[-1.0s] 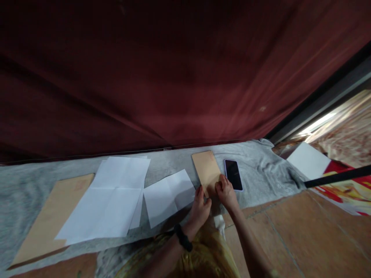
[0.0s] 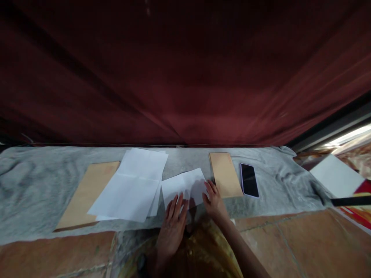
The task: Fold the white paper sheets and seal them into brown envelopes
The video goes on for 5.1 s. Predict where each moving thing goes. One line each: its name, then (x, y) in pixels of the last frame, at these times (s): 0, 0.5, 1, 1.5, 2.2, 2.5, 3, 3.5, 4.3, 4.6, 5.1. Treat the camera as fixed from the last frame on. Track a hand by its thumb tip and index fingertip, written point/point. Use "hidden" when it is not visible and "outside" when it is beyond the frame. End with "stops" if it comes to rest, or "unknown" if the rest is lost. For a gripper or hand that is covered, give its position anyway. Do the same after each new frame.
left hand: (181, 217)/(189, 201) (176, 213)/(188, 203) (177, 213)/(186, 199) (183, 203)/(187, 189) (182, 192)/(182, 179) (181, 198)/(182, 184) (189, 213)/(190, 200) (189, 218)/(192, 204) (187, 202)/(192, 192) (190, 191)/(192, 180) (187, 200)/(191, 188)
right hand: (206, 195)/(205, 183) (186, 175)/(183, 171) (187, 189)/(183, 181) (191, 194)/(186, 184) (192, 189)/(192, 177) (194, 190)/(194, 179) (183, 195)/(181, 185) (189, 189)/(186, 179) (195, 214)/(188, 205) stops

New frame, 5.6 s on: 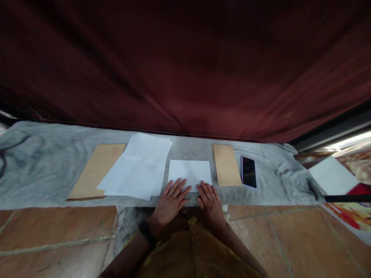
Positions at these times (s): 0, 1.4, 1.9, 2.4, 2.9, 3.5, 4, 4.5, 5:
folded white paper sheet: (190, 175) (190, 175) (196, 162) (192, 175) stops
left hand: (186, 200)/(192, 188) (174, 182)/(170, 179) (173, 170)/(172, 167) (179, 180)/(174, 173) (176, 180)/(172, 169) (192, 182)/(191, 171) (187, 175)/(191, 164) (185, 177)/(184, 165) (188, 199)/(190, 186)
right hand: (201, 200)/(198, 187) (192, 198)/(189, 187) (206, 174)/(202, 171) (195, 186)/(193, 188) (192, 184)/(186, 176) (194, 185)/(189, 174) (192, 174)/(190, 165) (197, 177)/(197, 166) (199, 180)/(199, 169)

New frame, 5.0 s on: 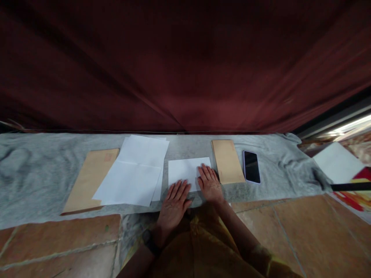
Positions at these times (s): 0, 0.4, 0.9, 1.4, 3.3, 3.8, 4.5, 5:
left hand: (189, 201)/(191, 187) (187, 204)/(189, 190) (181, 207)/(181, 191) (177, 198)/(172, 184) unknown
right hand: (200, 179)/(199, 168) (196, 198)/(190, 186) (210, 200)/(205, 188) (195, 200)/(191, 188) (202, 177)/(200, 175) (199, 189)/(196, 177) (197, 190)/(192, 179) (200, 192)/(199, 179)

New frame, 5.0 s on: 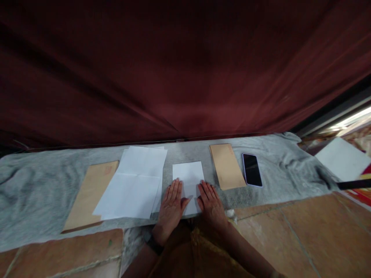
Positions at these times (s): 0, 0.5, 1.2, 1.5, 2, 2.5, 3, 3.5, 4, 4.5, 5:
left hand: (188, 199)/(182, 183) (191, 197)/(193, 183) (196, 207)/(199, 191) (185, 217)/(190, 200) (173, 211)/(184, 203) (175, 204)/(177, 196) (175, 190)/(174, 180) (176, 189)/(174, 180) (175, 189)/(173, 179) (175, 189)/(173, 180) (192, 202)/(193, 188)
right hand: (200, 200)/(198, 186) (204, 202)/(202, 188) (205, 202)/(203, 188) (204, 208)/(203, 191) (207, 210)/(203, 193) (209, 196)/(203, 195) (207, 190)/(206, 182) (206, 192)/(203, 183) (196, 193)/(194, 182) stops

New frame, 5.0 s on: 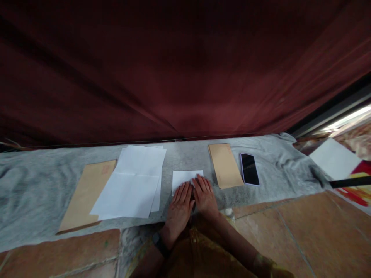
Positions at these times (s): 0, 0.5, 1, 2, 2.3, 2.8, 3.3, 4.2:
left hand: (191, 201)/(193, 187) (188, 210)/(184, 192) (194, 208)/(195, 193) (188, 210)/(183, 192) (192, 208)/(192, 193) (185, 207)/(182, 191) (175, 197)/(174, 187) (181, 192)/(178, 195)
right hand: (196, 191)/(193, 180) (199, 191)/(197, 179) (198, 190)/(195, 179) (197, 187)/(197, 175) (197, 188)/(197, 176) (199, 189)/(198, 177) (202, 190)/(200, 178) (195, 198)/(192, 183)

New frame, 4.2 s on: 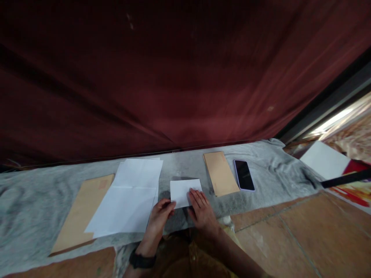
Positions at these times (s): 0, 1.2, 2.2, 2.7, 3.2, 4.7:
left hand: (177, 202)/(174, 205) (175, 195)/(173, 195) (185, 216)/(185, 201) (184, 210)/(182, 196) (184, 195)/(179, 183) (177, 198)/(175, 185)
right hand: (192, 208)/(188, 193) (199, 202)/(194, 205) (190, 211)/(185, 200) (195, 212)/(190, 200) (196, 206)/(189, 198) (196, 195)/(193, 183)

